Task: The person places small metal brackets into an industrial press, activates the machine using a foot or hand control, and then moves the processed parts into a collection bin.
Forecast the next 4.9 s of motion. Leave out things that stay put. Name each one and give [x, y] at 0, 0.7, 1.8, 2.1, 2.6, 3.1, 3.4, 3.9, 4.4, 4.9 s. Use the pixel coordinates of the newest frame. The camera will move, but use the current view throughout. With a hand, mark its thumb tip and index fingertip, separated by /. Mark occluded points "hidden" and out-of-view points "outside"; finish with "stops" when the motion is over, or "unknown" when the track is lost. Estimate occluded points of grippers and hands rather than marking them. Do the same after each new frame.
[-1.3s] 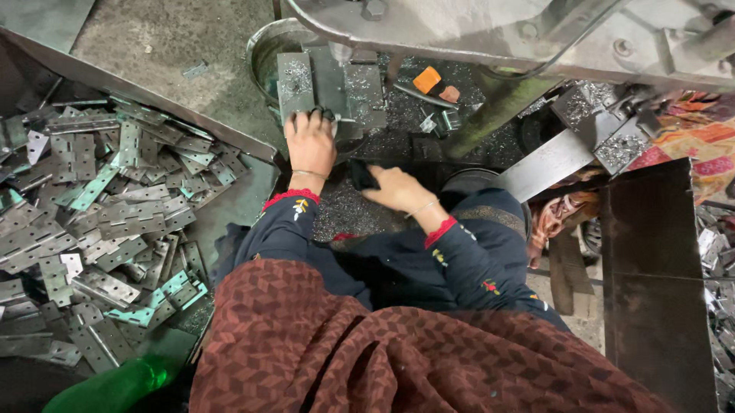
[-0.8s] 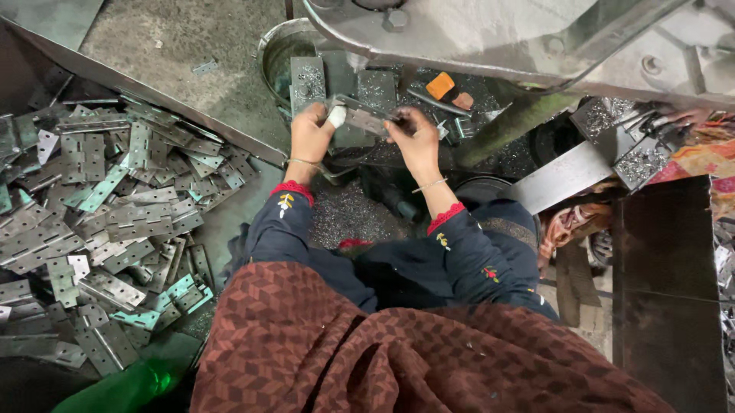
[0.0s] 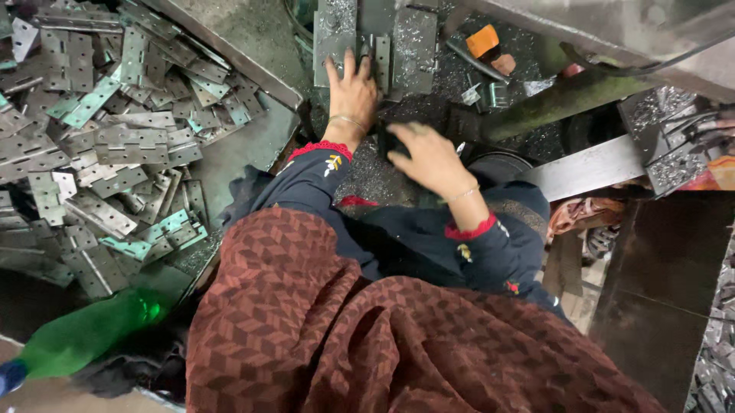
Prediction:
steel butt hinge: [374, 63] [369, 50] [375, 37] [375, 31] [374, 24] [378, 28] [381, 17] [375, 19] [379, 15] hidden
black lever handle: [393, 143] [389, 171] [391, 172] [392, 154] [390, 157] [393, 163] [392, 158] [390, 168] [388, 173] [402, 149]
left hand: [375, 94]/[367, 80] [373, 85]/[365, 78] [377, 74]/[364, 68] [372, 66]/[364, 56] [367, 65]/[362, 57] [377, 70]/[367, 58] [378, 64]/[370, 52] [379, 68]/[370, 52] [376, 65]/[368, 50] [331, 52]/[313, 35]
right hand: [393, 154]/[393, 127] [391, 199]/[400, 157] [399, 202]/[403, 164] [397, 189]/[404, 151] [397, 191]/[403, 152] [400, 192]/[407, 151] [397, 185]/[404, 147] [400, 197]/[405, 157] [396, 205]/[403, 167] [403, 164]/[412, 138]

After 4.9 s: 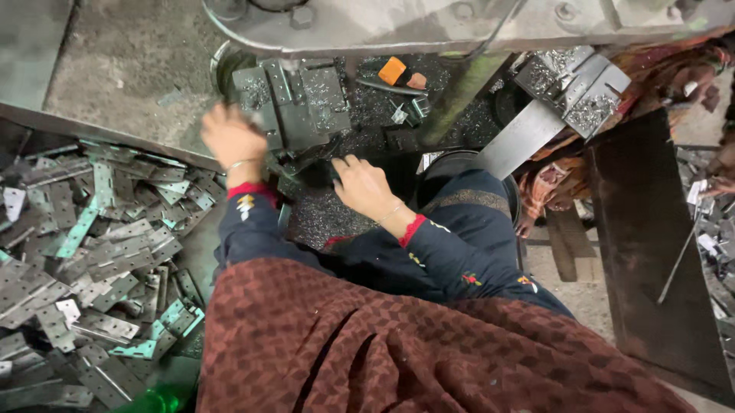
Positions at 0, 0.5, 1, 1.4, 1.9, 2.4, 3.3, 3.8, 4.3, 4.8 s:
steel butt hinge: hidden hidden hidden hidden hidden hidden [193, 264] [192, 262] [156, 241] [290, 126]
left hand: [253, 122]/[235, 115] [171, 260]/[146, 254] [172, 256]/[140, 255] [164, 253]/[138, 252] [193, 256]/[184, 257] [189, 246]/[167, 244] [200, 262]/[170, 267] [194, 258]/[150, 268] [159, 239]/[132, 232] [309, 147]/[303, 121]

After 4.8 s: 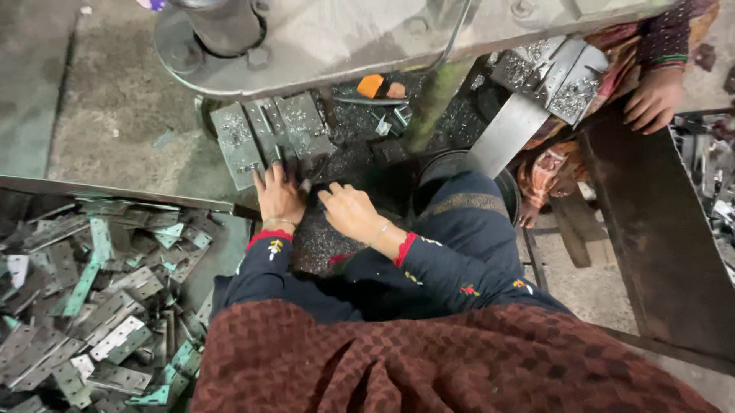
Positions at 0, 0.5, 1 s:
steel butt hinge: [281, 168] [280, 162] [279, 152]
black lever handle: [319, 196] [322, 202] [332, 215]
left hand: [303, 185]/[294, 160] [299, 176]/[288, 167] [290, 170]/[282, 167]
right hand: [330, 210]/[326, 197] [331, 220]/[323, 192] [348, 240]/[338, 201]

